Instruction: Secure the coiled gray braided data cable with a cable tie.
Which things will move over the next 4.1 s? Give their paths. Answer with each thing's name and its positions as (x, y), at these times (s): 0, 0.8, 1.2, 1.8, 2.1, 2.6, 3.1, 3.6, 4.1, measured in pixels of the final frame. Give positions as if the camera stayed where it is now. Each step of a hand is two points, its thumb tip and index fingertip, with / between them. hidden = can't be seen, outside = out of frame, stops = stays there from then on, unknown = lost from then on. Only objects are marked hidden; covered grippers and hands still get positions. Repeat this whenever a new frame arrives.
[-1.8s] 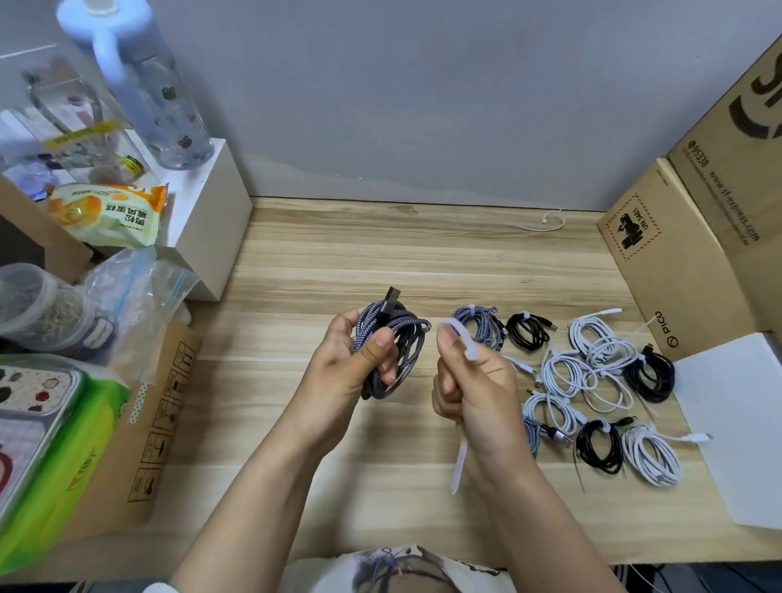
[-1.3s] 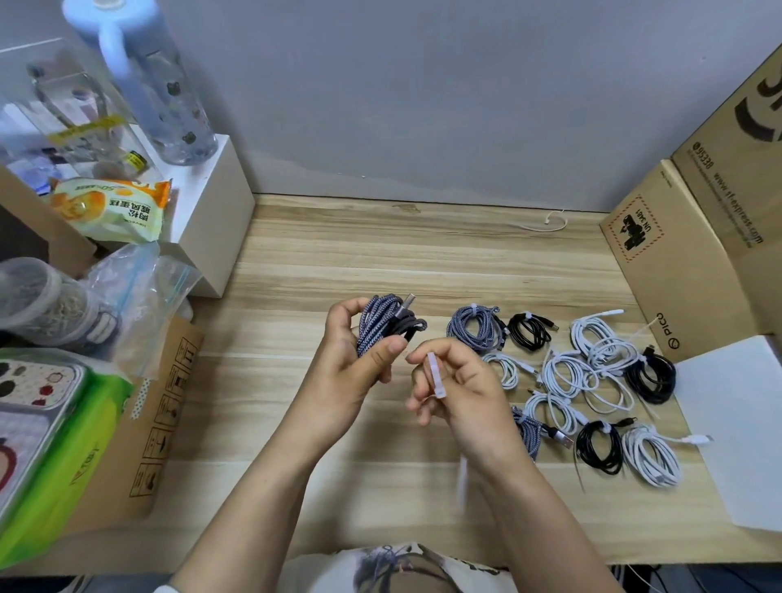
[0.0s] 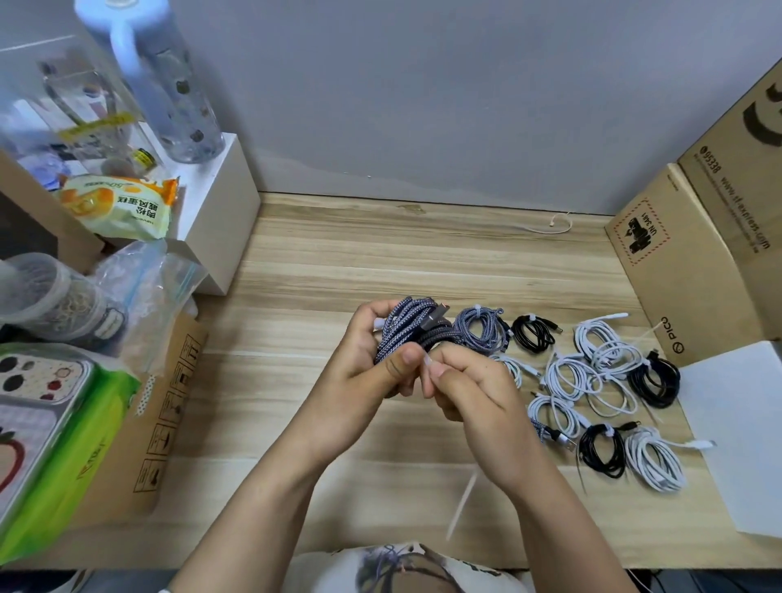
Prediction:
coiled gray braided cable: (412, 326) (392, 334) (377, 333) (387, 327) (387, 327) (387, 327) (385, 333) (381, 342) (366, 326)
translucent white cable tie: (429, 363) (406, 376) (371, 443) (387, 353) (386, 352) (387, 354) (385, 343) (382, 354) (380, 365)
left hand: (439, 346)/(420, 311) (405, 339)/(415, 334) (387, 320)/(392, 334) (410, 331)/(412, 332) (402, 332)/(413, 332) (405, 332)/(407, 335) (412, 349)/(407, 363) (424, 368)/(438, 363) (392, 354)/(367, 349)
right hand: (425, 369)/(426, 399) (398, 379)/(385, 400) (380, 392)/(381, 413) (404, 359)/(402, 392) (404, 352)/(396, 389) (404, 356)/(399, 395) (397, 354)/(407, 388) (389, 360)/(388, 361) (375, 372)/(399, 391)

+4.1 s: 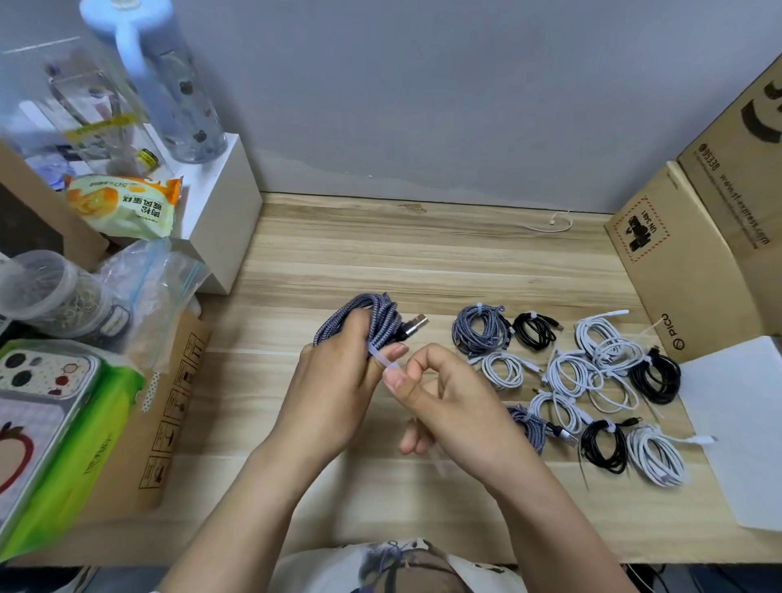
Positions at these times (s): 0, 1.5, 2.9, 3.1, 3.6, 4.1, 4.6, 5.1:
coiled gray braided cable: (370, 320) (391, 367) (378, 349) (383, 361) (401, 358) (381, 344) (390, 347) (388, 360)
translucent white cable tie: (384, 359) (370, 366) (380, 390) (423, 412) (416, 403) (402, 360) (407, 378) (388, 380)
left hand: (396, 348)/(371, 343) (416, 372)/(412, 365) (415, 355)/(395, 368) (430, 381)/(398, 385) (441, 380)/(424, 381) (404, 358)/(394, 391) (411, 362)/(398, 380) (414, 391)/(404, 397)
right hand: (380, 366)/(403, 385) (383, 387)/(407, 289) (401, 374)/(411, 355) (401, 353)/(406, 319) (436, 333)/(432, 340) (415, 361)/(400, 400) (437, 356)/(460, 411) (404, 386)/(445, 431)

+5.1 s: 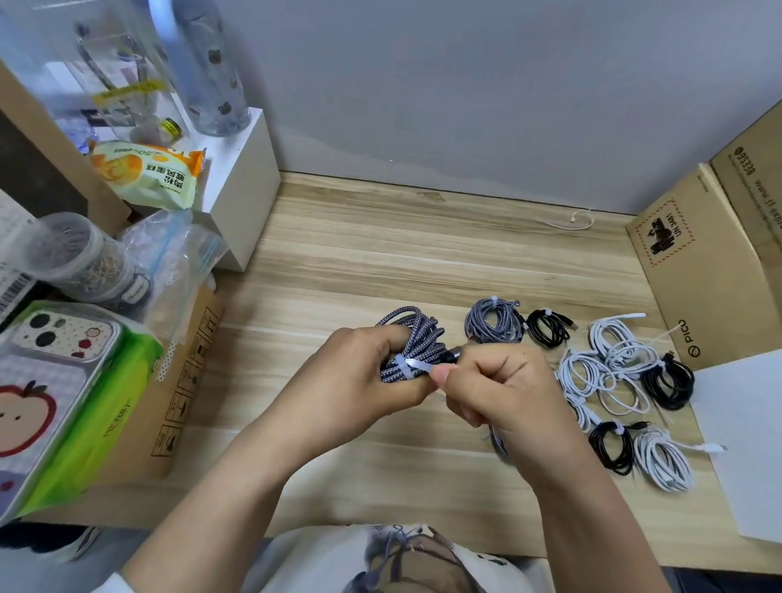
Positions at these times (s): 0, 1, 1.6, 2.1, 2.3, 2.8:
coiled gray braided cable: (412, 345) (405, 347) (421, 379) (434, 407) (442, 437) (459, 433)
translucent white cable tie: (412, 364) (398, 371) (399, 381) (399, 390) (443, 416) (463, 403)
left hand: (435, 377)/(427, 383) (428, 384)/(393, 377) (426, 436)/(433, 429) (447, 464)/(429, 452) (439, 465)/(445, 447) (463, 429)/(460, 418)
right hand: (429, 372)/(469, 418) (390, 370)/(427, 400) (384, 378)/(392, 390) (399, 398)/(389, 363) (432, 443)/(423, 388) (451, 410)/(451, 393)

